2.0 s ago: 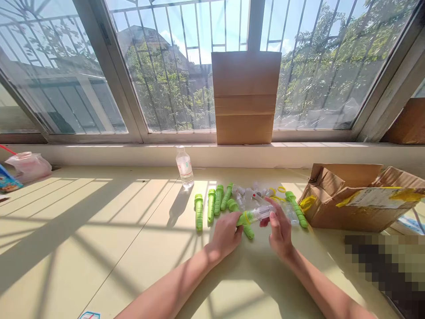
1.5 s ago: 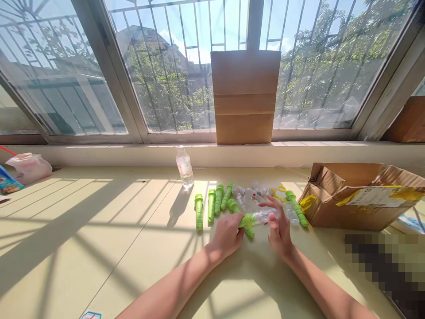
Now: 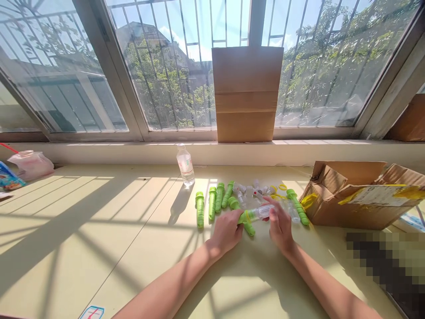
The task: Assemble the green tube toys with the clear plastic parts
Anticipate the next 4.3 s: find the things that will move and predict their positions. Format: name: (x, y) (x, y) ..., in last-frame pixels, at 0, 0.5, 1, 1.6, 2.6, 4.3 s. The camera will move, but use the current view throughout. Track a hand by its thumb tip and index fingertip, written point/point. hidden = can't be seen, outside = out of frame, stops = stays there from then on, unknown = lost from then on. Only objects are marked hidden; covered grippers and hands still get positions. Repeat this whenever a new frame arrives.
green ribbed tube: (243, 218) (243, 217) (235, 213) (243, 216) (241, 220) (245, 224)
clear plastic tube: (264, 212) (264, 211) (254, 212) (261, 215) (262, 215) (263, 219)
left hand: (237, 224)/(244, 218) (239, 223)/(240, 222) (232, 215)/(232, 218) (238, 221)/(238, 219) (241, 225)/(236, 233) (237, 230)/(238, 232)
right hand: (270, 208)/(262, 200) (262, 206)/(260, 198) (259, 217)/(248, 207) (268, 211)/(255, 209) (267, 210)/(259, 212) (270, 219)/(263, 217)

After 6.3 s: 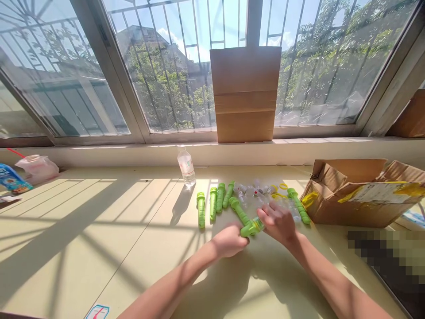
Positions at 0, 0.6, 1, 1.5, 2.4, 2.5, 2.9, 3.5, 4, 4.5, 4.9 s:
green ribbed tube: (248, 229) (245, 223) (242, 214) (223, 196) (191, 200) (191, 200) (195, 201) (195, 205) (194, 208) stops
clear plastic tube: (264, 221) (261, 218) (258, 211) (233, 181) (193, 186) (193, 185) (198, 187) stops
green ribbed tube: (242, 215) (242, 215) (242, 215) (242, 215) (242, 215) (242, 215) (242, 215) (242, 218) (245, 212) (239, 207) (231, 202)
left hand: (244, 248)/(240, 242) (238, 226)/(239, 227) (241, 219)/(238, 214) (222, 201)/(217, 203) (191, 200)/(186, 194) (191, 201)/(187, 194) (196, 200)/(191, 195) (208, 191)/(203, 188) (238, 207)/(231, 201) (245, 214)/(241, 210) (236, 210)/(232, 207)
right hand: (267, 212)/(263, 217) (269, 214)/(262, 217) (267, 211)/(254, 201) (260, 209)/(259, 193) (257, 211)/(252, 195) (257, 211)/(252, 196) (255, 212)/(249, 204) (247, 228)/(241, 215) (248, 224)/(240, 204) (242, 228)/(241, 202) (245, 226)/(242, 224)

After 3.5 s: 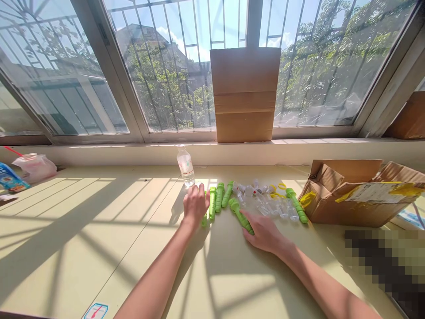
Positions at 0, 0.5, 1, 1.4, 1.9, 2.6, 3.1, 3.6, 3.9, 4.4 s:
green ribbed tube: (242, 217) (244, 211) (238, 206) (231, 201) (234, 202) stops
left hand: (207, 191)/(203, 188) (237, 207)/(231, 201) (244, 213)/(240, 210) (235, 210)/(232, 207) (238, 213)/(235, 209) stops
right hand: (246, 227)/(240, 214) (247, 223)/(240, 204) (241, 227)/(240, 201) (244, 225)/(241, 224) (248, 219)/(244, 221) (275, 183)/(273, 179) (276, 186)/(276, 181) (276, 188)/(275, 187) (278, 189)/(273, 188) (278, 189)/(275, 190)

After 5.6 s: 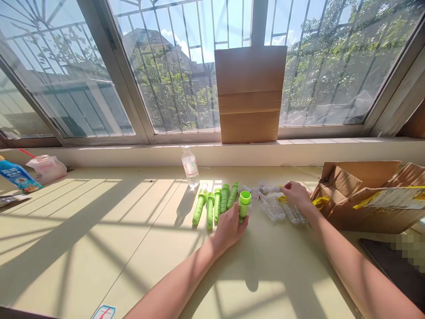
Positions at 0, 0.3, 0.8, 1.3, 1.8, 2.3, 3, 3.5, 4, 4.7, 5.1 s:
right hand: (282, 188)/(284, 191) (281, 186)/(284, 189) (280, 188)/(282, 189) (281, 190)/(281, 191) (281, 182)/(281, 182) (280, 183)/(276, 185) (278, 185)/(278, 187) stops

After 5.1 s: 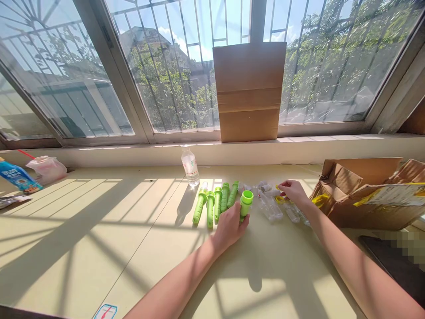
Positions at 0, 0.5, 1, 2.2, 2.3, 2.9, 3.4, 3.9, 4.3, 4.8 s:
yellow plastic ring: (278, 187) (277, 182) (266, 179) (259, 191) (259, 191) (258, 192) (258, 192) (258, 194) (260, 196) (255, 190)
left hand: (246, 215)/(243, 214) (246, 216)/(243, 214) (246, 216)/(244, 214) (247, 217)/(246, 213) (248, 217)/(247, 213) (248, 218)/(247, 211) (248, 218)/(248, 212) (249, 218)/(249, 213) (249, 218)/(250, 207) (247, 217)/(249, 202)
right hand: (277, 188)/(279, 188) (275, 178)/(276, 180) (266, 174)/(266, 177) (258, 190)/(253, 191) (258, 190)/(252, 192) (261, 193)/(251, 191) (260, 192)/(251, 192) (258, 193)/(251, 194) (259, 196)/(252, 193) (254, 188)/(247, 189)

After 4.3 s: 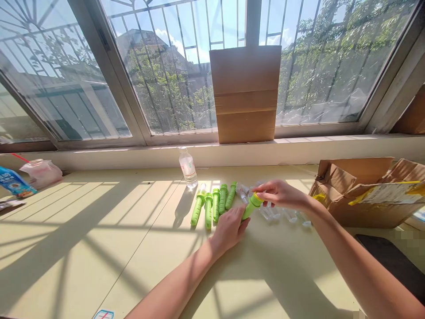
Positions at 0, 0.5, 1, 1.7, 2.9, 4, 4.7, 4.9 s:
green ribbed tube: (250, 208) (247, 204) (256, 213) (260, 216) (259, 218) (260, 220) stops
yellow plastic ring: (257, 197) (253, 191) (265, 204) (271, 209) (271, 212) (273, 217) (275, 221) (277, 222)
left hand: (247, 219)/(248, 208) (245, 218)/(247, 204) (251, 226)/(250, 217) (253, 228)/(252, 217) (252, 227)/(252, 217) (251, 229)/(249, 218) (253, 231)/(251, 220) (254, 232)/(251, 220)
right hand: (257, 197)/(249, 194) (252, 189)/(244, 190) (264, 201)/(257, 201) (272, 208)/(266, 204) (271, 211)/(265, 210) (269, 211)/(270, 214) (271, 215)/(273, 215) (273, 216)/(275, 216)

